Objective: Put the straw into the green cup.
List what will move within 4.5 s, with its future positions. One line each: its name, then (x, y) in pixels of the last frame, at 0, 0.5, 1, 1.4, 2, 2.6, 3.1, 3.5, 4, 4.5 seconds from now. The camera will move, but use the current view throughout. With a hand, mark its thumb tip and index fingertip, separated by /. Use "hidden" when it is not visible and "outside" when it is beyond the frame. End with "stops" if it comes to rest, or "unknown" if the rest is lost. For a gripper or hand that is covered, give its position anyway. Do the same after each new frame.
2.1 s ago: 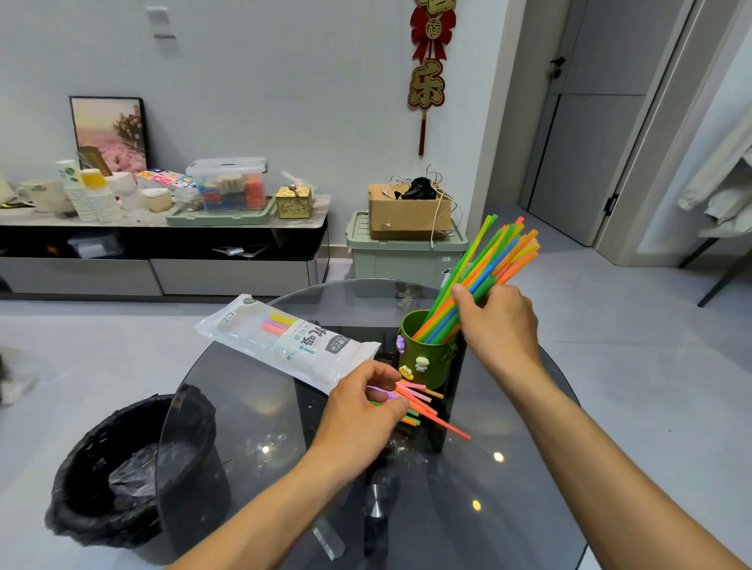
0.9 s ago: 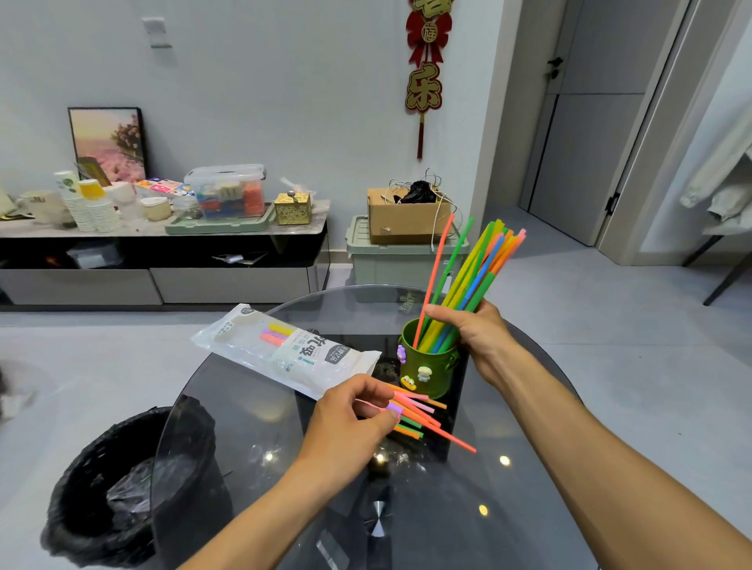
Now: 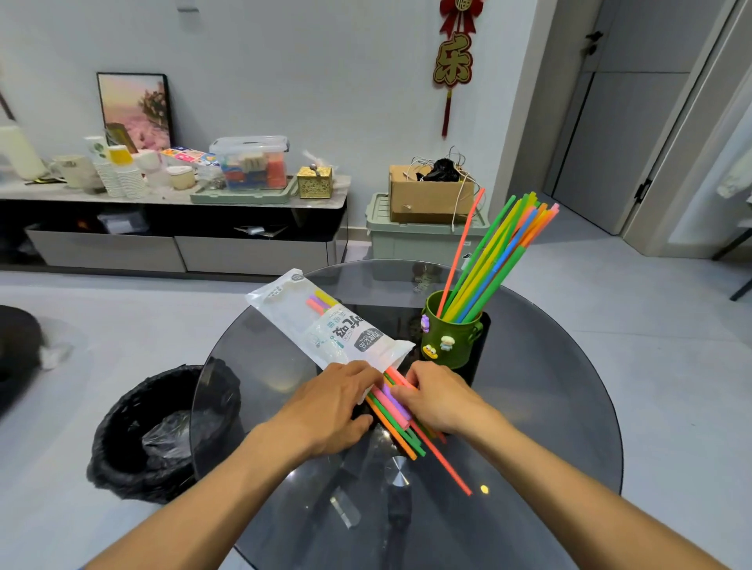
white plastic straw wrapper: (329, 326) (325, 325) (309, 316) (310, 309) stops
bunch of green, yellow and blue straws: (490, 261) (490, 261) (490, 261) (490, 261) (490, 261) (490, 261) (490, 261) (490, 261) (490, 261) (463, 253)
bunch of mostly orange and red straws: (401, 383) (403, 368) (465, 349) (422, 329) (349, 305) (426, 333) (587, 218) (504, 257) (516, 262) (479, 253)
left hand: (372, 414)/(384, 382) (372, 412)/(382, 370) (389, 401)/(384, 351) (376, 366)/(365, 288) (396, 323)/(369, 356) (426, 387)/(422, 402) (422, 374)/(413, 347) (429, 385)/(435, 366) (422, 376)/(429, 364) (394, 361)/(399, 351)
right hand: (395, 386)/(410, 395) (422, 391)/(425, 375) (520, 370)/(540, 381) (461, 360)/(478, 364) (425, 300)/(445, 257) (385, 287)/(418, 342) (606, 133)/(618, 195) (493, 199)/(500, 236) (474, 270)/(480, 284) (438, 271)/(451, 257)

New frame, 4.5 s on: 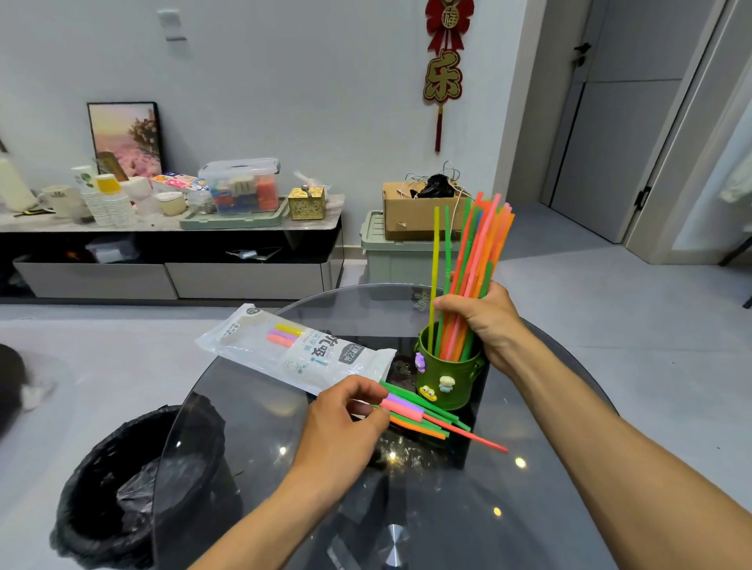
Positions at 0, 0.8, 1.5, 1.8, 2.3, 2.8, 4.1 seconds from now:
white plastic straw wrapper: (296, 350) (296, 350) (296, 350) (294, 353) (311, 377) (310, 379) (193, 232)
bunch of green, yellow and blue straws: (458, 280) (453, 279) (477, 278) stops
bunch of mostly orange and red straws: (476, 282) (474, 279) (495, 287) stops
bunch of green, pink, orange and purple straws: (411, 413) (411, 413) (411, 413) (411, 413) (400, 464) (385, 445) (376, 416)
left hand: (385, 409)/(390, 399) (385, 411)/(390, 402) (384, 417)/(393, 408) (371, 431)/(377, 387) (366, 464)/(372, 430) (364, 461)/(376, 416) (286, 331)/(336, 302)
right hand: (431, 302)/(446, 285) (423, 313)/(438, 296) (439, 317)/(447, 303) (477, 397)/(485, 378) (407, 430)/(425, 433) (384, 452)/(402, 423) (366, 453)/(403, 373)

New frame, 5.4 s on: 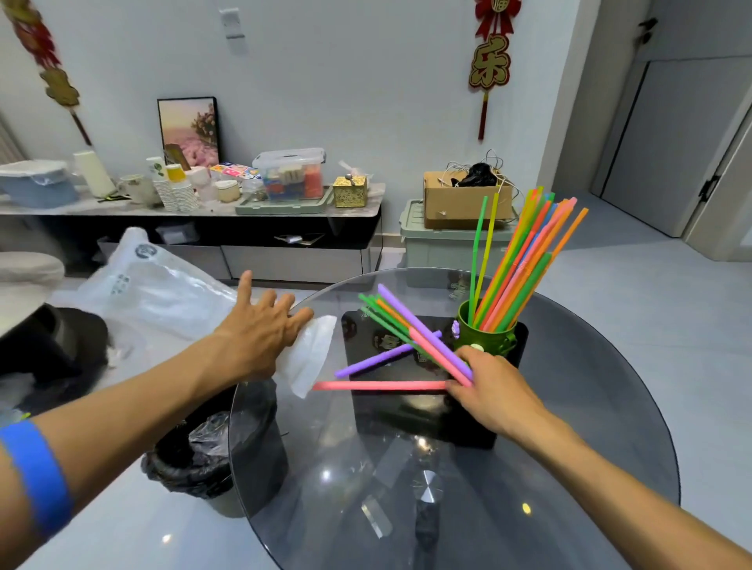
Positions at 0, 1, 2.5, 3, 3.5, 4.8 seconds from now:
white plastic straw wrapper: (197, 308) (357, 329) stops
bunch of green, pink, orange and purple straws: (417, 335) (405, 385) (417, 324) (452, 316) (587, 279) (585, 279)
left hand: (267, 357)/(303, 311) (404, 311)/(397, 311) (405, 349)/(373, 368) (456, 409)/(471, 377) (520, 522)/(487, 445) (463, 381)/(474, 330)
right hand: (444, 382)/(453, 376) (430, 410)/(447, 395) (433, 432)/(438, 400) (394, 347)/(401, 318) (583, 217)/(573, 278) (622, 199)/(593, 256)

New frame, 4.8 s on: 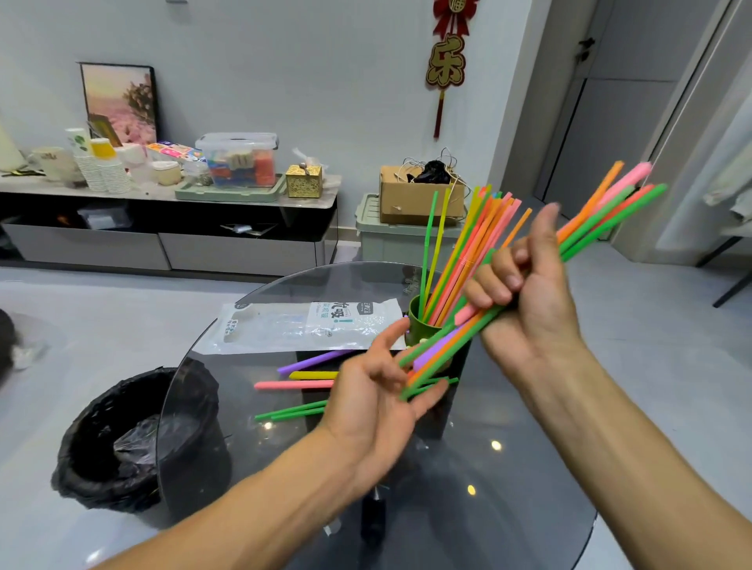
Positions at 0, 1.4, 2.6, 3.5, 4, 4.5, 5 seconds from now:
bunch of green, yellow and blue straws: (459, 253) (459, 253) (459, 253) (459, 253) (449, 252) stops
bunch of mostly orange and red straws: (482, 256) (482, 256) (482, 256) (482, 256) (468, 265) (480, 270) (484, 273)
bunch of green, pink, orange and purple straws: (529, 276) (605, 209) (442, 250) (477, 245) (459, 257) (452, 257) (466, 271)
bunch of yellow, pink, purple and two green straws: (311, 382) (311, 382) (311, 382) (311, 382) (311, 382) (362, 386) (357, 388)
left hand: (412, 378)/(424, 325) (344, 297)/(353, 293) (454, 344)/(451, 335) (472, 346)/(440, 275) (452, 360)/(439, 289) (339, 344)/(341, 336) (333, 358)/(328, 361)
right hand: (564, 199)/(537, 254) (680, 133)/(632, 183) (416, 233)/(436, 277) (460, 246)/(488, 271) (422, 288)/(437, 276) (440, 297)/(450, 277) (445, 402)/(458, 372)

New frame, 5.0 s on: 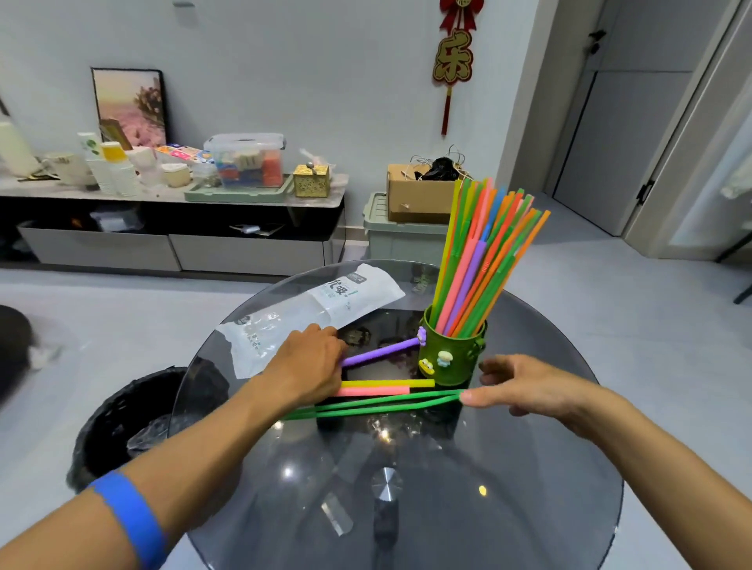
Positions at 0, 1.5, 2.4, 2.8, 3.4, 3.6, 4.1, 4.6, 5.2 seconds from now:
bunch of green, yellow and blue straws: (459, 256) (459, 256) (459, 256) (459, 256) (459, 256) (466, 233) (477, 235) (484, 242) (467, 256)
bunch of mostly orange and red straws: (496, 270) (496, 270) (496, 270) (496, 270) (496, 270) (500, 248) (500, 243) (505, 243) (501, 257)
bunch of green, pink, orange and purple straws: (475, 273) (475, 273) (475, 273) (475, 273) (475, 273) (492, 257) (492, 253) (493, 260) (480, 288)
bunch of yellow, pink, purple and two green straws: (367, 388) (353, 341) (480, 317) (540, 220) (488, 269) (466, 284) (478, 274) (479, 287) (472, 296)
left hand: (342, 357)/(337, 361) (355, 368)/(340, 360) (467, 381)/(456, 370) (451, 355)/(424, 301) (478, 352)/(430, 283) (500, 338)/(459, 266) (499, 324)/(470, 255) (492, 343)/(472, 284) (342, 360)/(322, 309)
right hand: (457, 401)/(469, 371) (417, 409)/(415, 402) (465, 294)/(458, 296) (528, 199)/(523, 191) (489, 228)/(517, 251) (459, 279)/(478, 269) (456, 269)/(464, 248) (448, 284)/(458, 269) (464, 419)/(483, 417)

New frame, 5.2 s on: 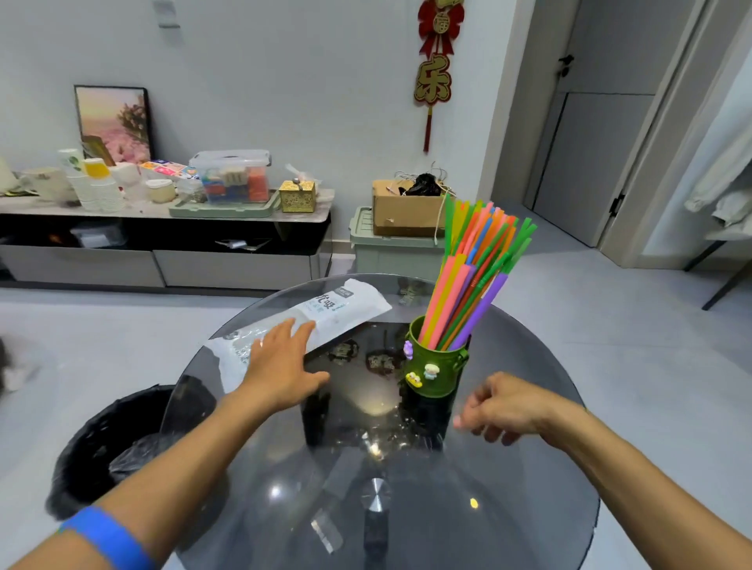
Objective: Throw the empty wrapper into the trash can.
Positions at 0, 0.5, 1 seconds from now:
white plastic straw wrapper: (300, 327) (288, 391) (70, 341)
left hand: (332, 372)/(312, 322) (263, 406)/(241, 376) (59, 376)/(43, 360)
right hand: (450, 425)/(468, 423) (297, 414)/(307, 418) (214, 439)/(219, 415)

